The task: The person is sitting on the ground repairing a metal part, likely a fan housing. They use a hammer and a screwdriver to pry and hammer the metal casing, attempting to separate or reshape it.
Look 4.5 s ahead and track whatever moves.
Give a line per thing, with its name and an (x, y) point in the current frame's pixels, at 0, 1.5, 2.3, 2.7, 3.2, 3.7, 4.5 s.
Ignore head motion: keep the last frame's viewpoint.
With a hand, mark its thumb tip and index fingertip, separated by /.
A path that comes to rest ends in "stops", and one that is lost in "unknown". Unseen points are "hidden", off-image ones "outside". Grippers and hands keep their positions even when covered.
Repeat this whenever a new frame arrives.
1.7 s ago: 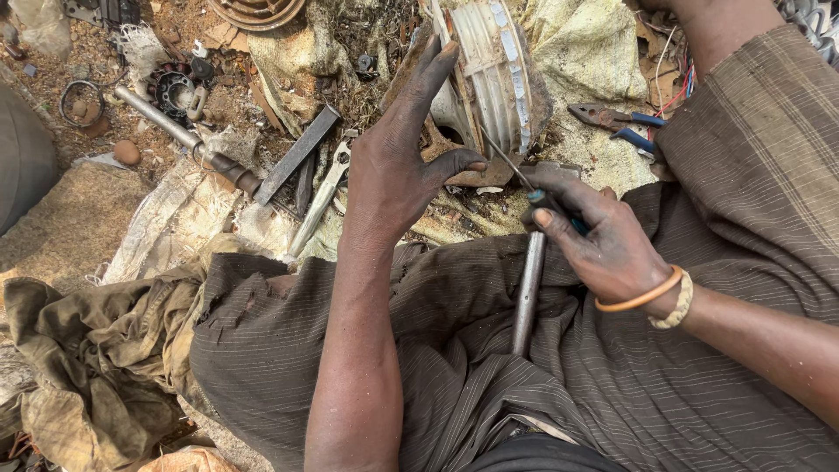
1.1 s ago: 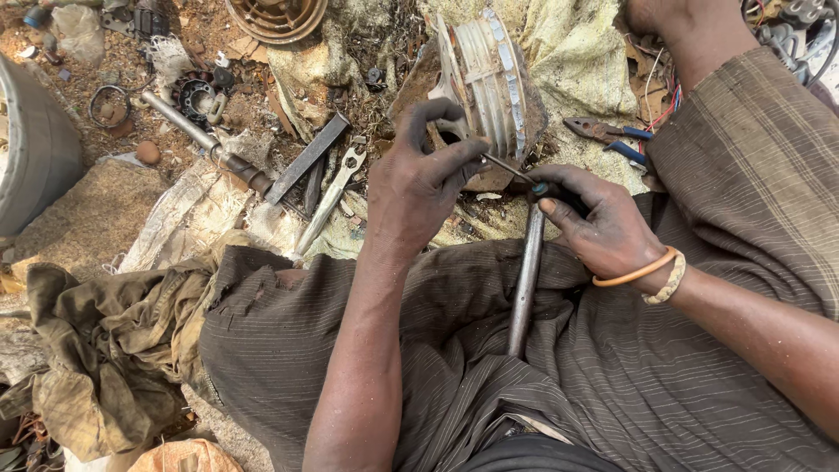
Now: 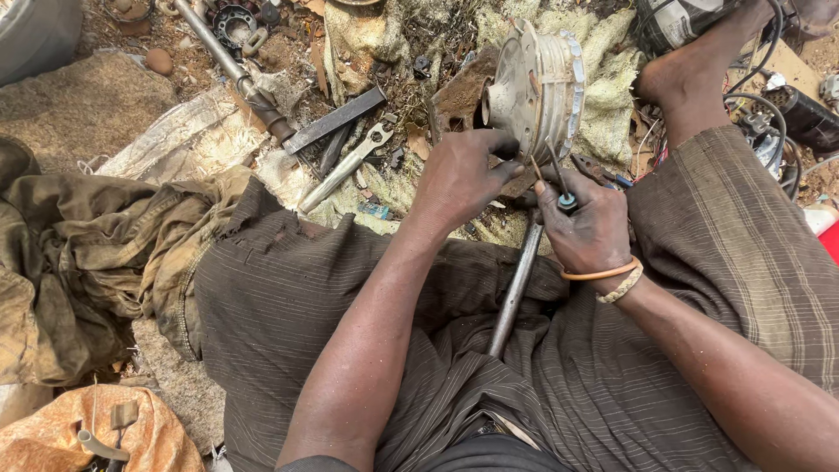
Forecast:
blue and black screwdriver: (566, 199) (648, 180) (568, 184) (562, 179) (552, 173) (708, 192) (662, 162)
short rusty spoke: (535, 167) hidden hidden hidden (518, 180) (526, 173) (515, 167)
left hand: (518, 170)/(512, 151) (526, 170)/(511, 164) (509, 178)/(495, 165) (506, 177)/(492, 166) (503, 176)/(492, 152) (517, 170)/(522, 160) (504, 167)/(492, 156)
right hand: (539, 187)/(539, 171) (623, 194)/(643, 193) (568, 215)/(568, 192) (575, 209)/(561, 179) (560, 198)/(552, 169) (579, 201)/(589, 164) (527, 182)/(525, 159)

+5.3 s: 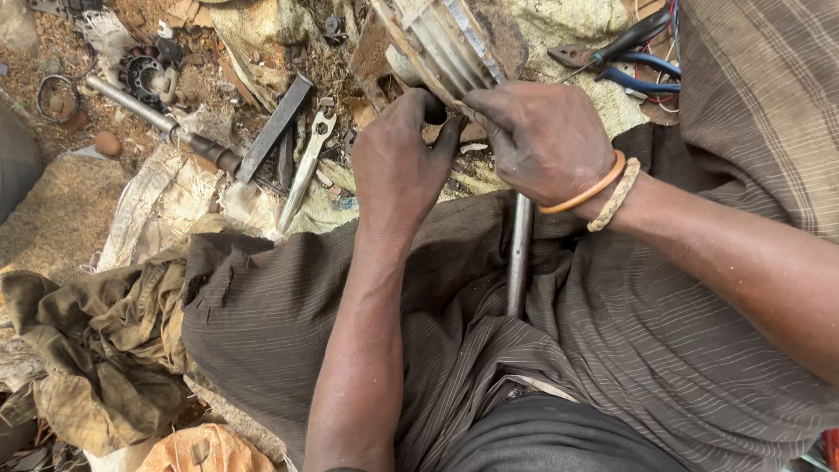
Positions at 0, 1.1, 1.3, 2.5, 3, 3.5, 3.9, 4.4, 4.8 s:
finned silver metal hub: (439, 42) (440, 28) (439, 38) (443, 15) (439, 22) (428, 29) (429, 29) (433, 29) (438, 32)
left hand: (452, 120)/(436, 116) (467, 110)/(453, 105) (455, 123)/(448, 117) (67, 340)/(94, 361) (142, 242)/(127, 231) (402, 71)/(396, 78) (407, 65)/(403, 74) (421, 72)/(426, 37) (409, 79)/(408, 28)
right hand: (489, 120)/(474, 102) (504, 63)/(506, 32) (527, 23)/(515, 7) (483, 12)/outside (482, 18)/(481, 14) (501, 50)/(477, 15) (495, 49)/(481, 16) (484, 49)/(480, 25) (506, 29)/(496, 9)

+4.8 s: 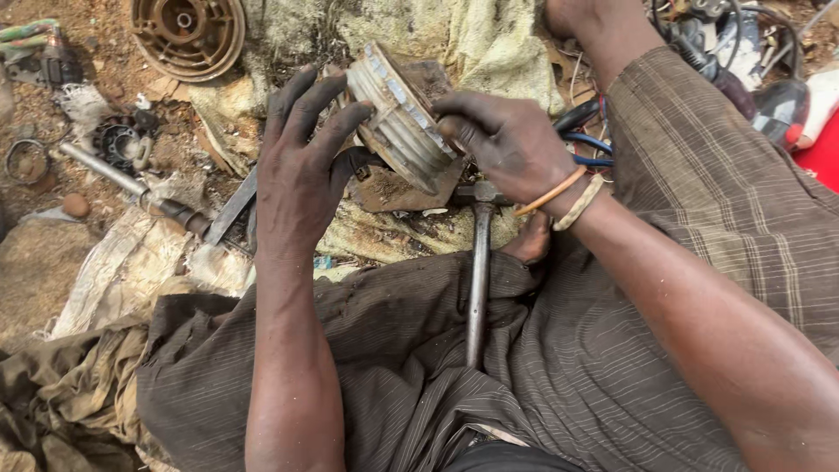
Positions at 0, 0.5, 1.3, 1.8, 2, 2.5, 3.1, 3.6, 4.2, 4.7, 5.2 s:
finned silver metal hub: (397, 118) (407, 102) (404, 93) (409, 89) (408, 94) (417, 92) (407, 95) (405, 96) (407, 93) (428, 90) (430, 87)
blue and black screwdriver: (574, 118) (564, 122) (545, 131) (474, 84) (472, 86) (474, 92) (470, 89) (469, 90) (472, 86) (550, 151) (539, 188)
left hand: (372, 155)/(370, 115) (403, 133)/(391, 94) (411, 114)/(386, 79) (406, 100)/(398, 85) (406, 102)/(393, 87) (411, 100)/(403, 85) (397, 106)/(384, 93) (394, 105)/(381, 94) (410, 106)/(391, 83) (443, 100)/(438, 55) (438, 138)/(372, 47)
right hand: (456, 118)/(447, 101) (573, 146)/(556, 124) (567, 112)/(551, 103) (448, 119)/(466, 74) (441, 113)/(464, 72) (443, 115)/(463, 82) (439, 116)/(459, 81) (435, 119)/(460, 87) (444, 115)/(465, 83) (508, 177)/(539, 177) (488, 269)/(516, 204)

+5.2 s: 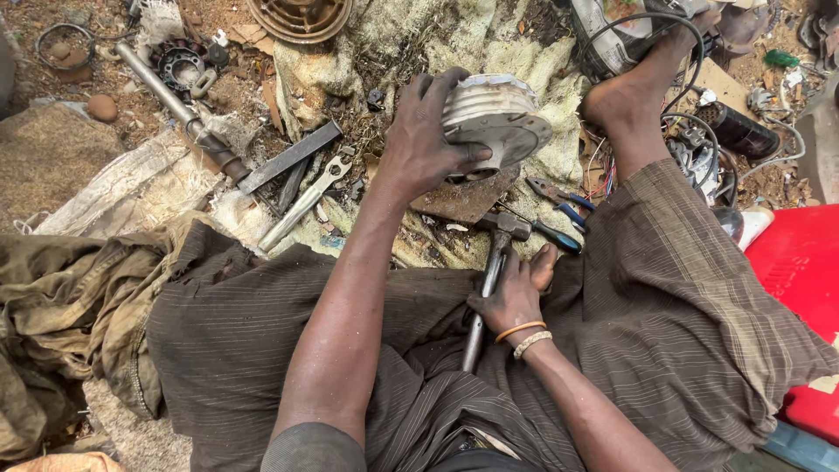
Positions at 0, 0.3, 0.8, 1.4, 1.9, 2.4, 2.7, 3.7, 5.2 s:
finned silver metal hub: (494, 123) (501, 140) (501, 138) (503, 130) (502, 121) (503, 131) (499, 130) (515, 102) (488, 120)
steel-handled hammer: (488, 283) (522, 276) (739, 247) (767, 191) (561, 319) (505, 318) stops
left hand: (485, 166)/(459, 75) (493, 182)/(482, 101) (483, 175)/(488, 95) (491, 169)/(490, 82) (528, 162)/(515, 122) (529, 162)/(498, 88) (525, 166)/(492, 80) (500, 157)/(481, 73) (493, 164)/(458, 94)
right hand: (474, 299)/(515, 247) (506, 267)/(503, 267) (718, 271)/(696, 264) (696, 252)/(693, 212) (545, 310)/(544, 280) (536, 226)/(545, 212) (510, 133)/(529, 136) unknown

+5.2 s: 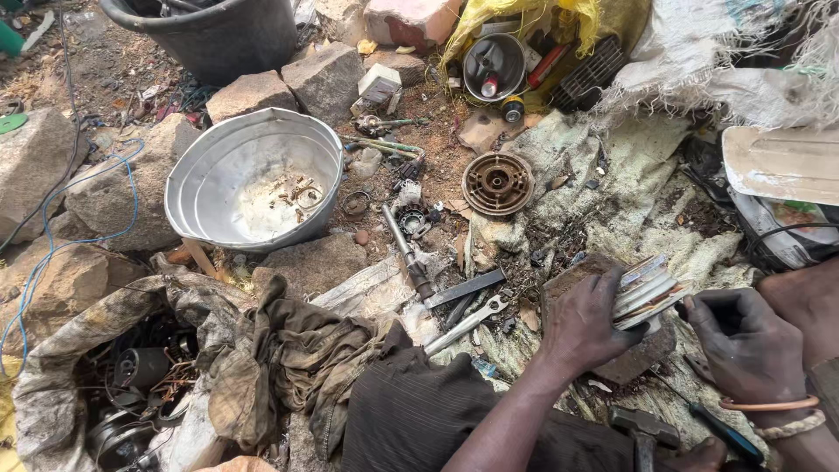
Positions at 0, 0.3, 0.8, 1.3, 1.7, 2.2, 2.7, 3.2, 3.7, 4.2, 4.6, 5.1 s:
finned silver metal hub: (642, 292) (641, 296) (643, 296) (643, 296) (626, 310) (636, 311) (646, 299) (643, 301) (640, 292) (634, 294) stops
left hand: (646, 333)/(614, 267) (642, 322)/(616, 265) (651, 332)/(614, 265) (654, 301)/(651, 289) (648, 278)/(643, 277) (651, 285)/(641, 269) (612, 325)/(603, 308) (616, 325)/(615, 299) (640, 337)/(638, 317) (626, 314)/(619, 303) (609, 314)/(612, 306) (610, 313)/(612, 310)
right hand: (685, 307)/(699, 302) (690, 307)/(701, 308) (679, 313)/(689, 309) (687, 305)/(685, 286) (680, 306)/(679, 286) (665, 304)/(660, 275) (667, 292)/(673, 277) (651, 299)/(660, 293) (655, 297)/(660, 289) (669, 292)/(659, 279) (673, 292)/(653, 275) (667, 293)/(653, 275)

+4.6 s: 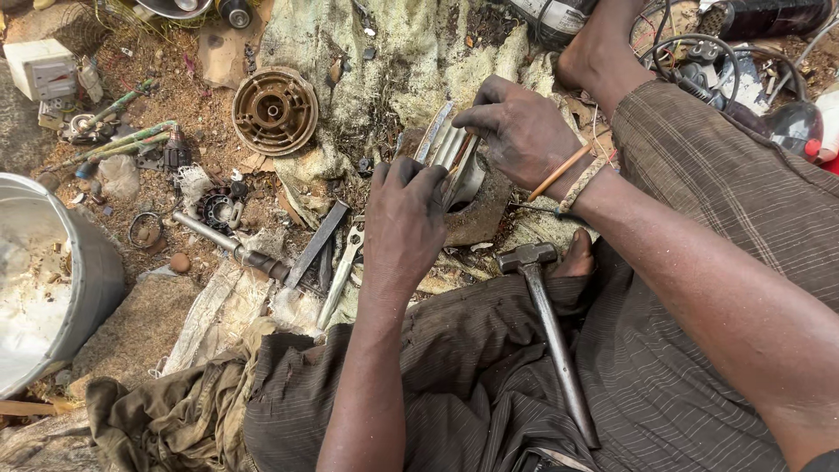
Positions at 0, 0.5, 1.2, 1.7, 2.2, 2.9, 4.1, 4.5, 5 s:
finned silver metal hub: (448, 155) (446, 156) (452, 157) (454, 150) (465, 148) (462, 159) (476, 141) (467, 155) (458, 167)
short rusty spoke: (460, 151) (460, 151) (461, 152) (467, 143) (478, 136) (490, 142) (495, 116) (508, 111) hidden
left hand: (438, 189)/(439, 179) (439, 188)/(442, 182) (448, 174)/(441, 163) (453, 178)/(454, 160) (470, 169)/(469, 153) (433, 138)/(428, 148) (471, 143)/(467, 133) (471, 115)/(465, 119) (453, 122)/(443, 131)
right hand: (482, 129)/(458, 123) (478, 133)/(457, 123) (476, 131)/(458, 123) (481, 172)/(481, 184) (512, 199)/(516, 205) (496, 127)/(508, 120) (515, 98)/(528, 94) (527, 110)/(523, 92) (493, 123)/(485, 130)

